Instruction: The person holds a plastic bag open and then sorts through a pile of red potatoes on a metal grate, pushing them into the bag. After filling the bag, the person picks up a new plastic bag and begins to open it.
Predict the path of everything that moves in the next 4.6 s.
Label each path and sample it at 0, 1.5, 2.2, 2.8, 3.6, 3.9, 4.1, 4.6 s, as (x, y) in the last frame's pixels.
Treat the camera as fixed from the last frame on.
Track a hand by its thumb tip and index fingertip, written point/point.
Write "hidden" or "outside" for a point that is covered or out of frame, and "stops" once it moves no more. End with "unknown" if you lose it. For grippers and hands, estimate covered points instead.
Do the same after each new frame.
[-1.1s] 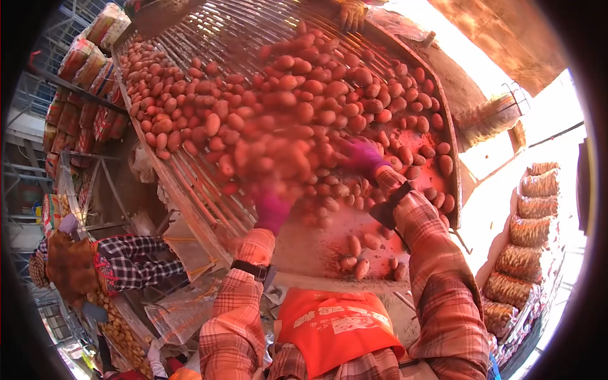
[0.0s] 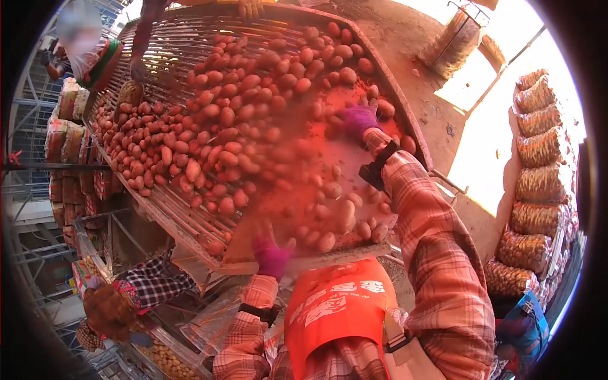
pile of red potatoes: (275, 133) (193, 151) (214, 145) (299, 161) (278, 165) (286, 165) (290, 165) (320, 162)
left hand: (295, 242)/(270, 218) (195, 182)/(183, 174) (240, 187)/(240, 176) (340, 227)/(336, 202) (259, 241)/(233, 226) (277, 263)/(255, 238) (297, 254)/(274, 228) (352, 229)/(337, 214)
right hand: (340, 124)/(343, 108) (219, 136)/(211, 116) (241, 162)/(237, 147) (333, 194)/(327, 182) (341, 122)/(344, 100) (340, 150)/(343, 137) (365, 196)/(367, 186) (362, 255)/(362, 235)

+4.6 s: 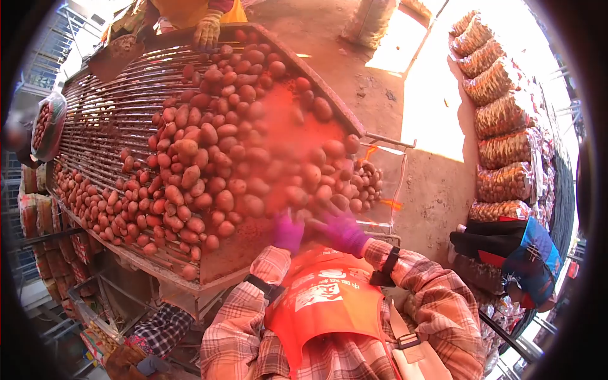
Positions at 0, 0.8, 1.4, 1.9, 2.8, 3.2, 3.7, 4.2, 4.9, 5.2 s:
pile of red potatoes: (252, 161) (174, 181) (186, 166) (220, 150) (182, 173) (207, 153) (200, 157) (216, 148) (148, 170) (143, 185)
left hand: (304, 216)/(287, 206) (202, 233)/(177, 231) (222, 214)/(198, 200) (300, 199)/(283, 177) (217, 238)/(192, 233) (266, 224)/(239, 208) (272, 223)/(250, 204) (294, 243)/(274, 222) (187, 218)/(172, 214) (166, 218)/(152, 221)
right hand: (320, 237)/(311, 218) (191, 155)/(181, 128) (221, 156)/(220, 144) (317, 188)/(318, 176) (229, 167)/(221, 145) (297, 190)/(295, 176) (282, 109)/(285, 90) (315, 176)/(314, 170) (251, 147)/(240, 131) (159, 160)/(151, 146)

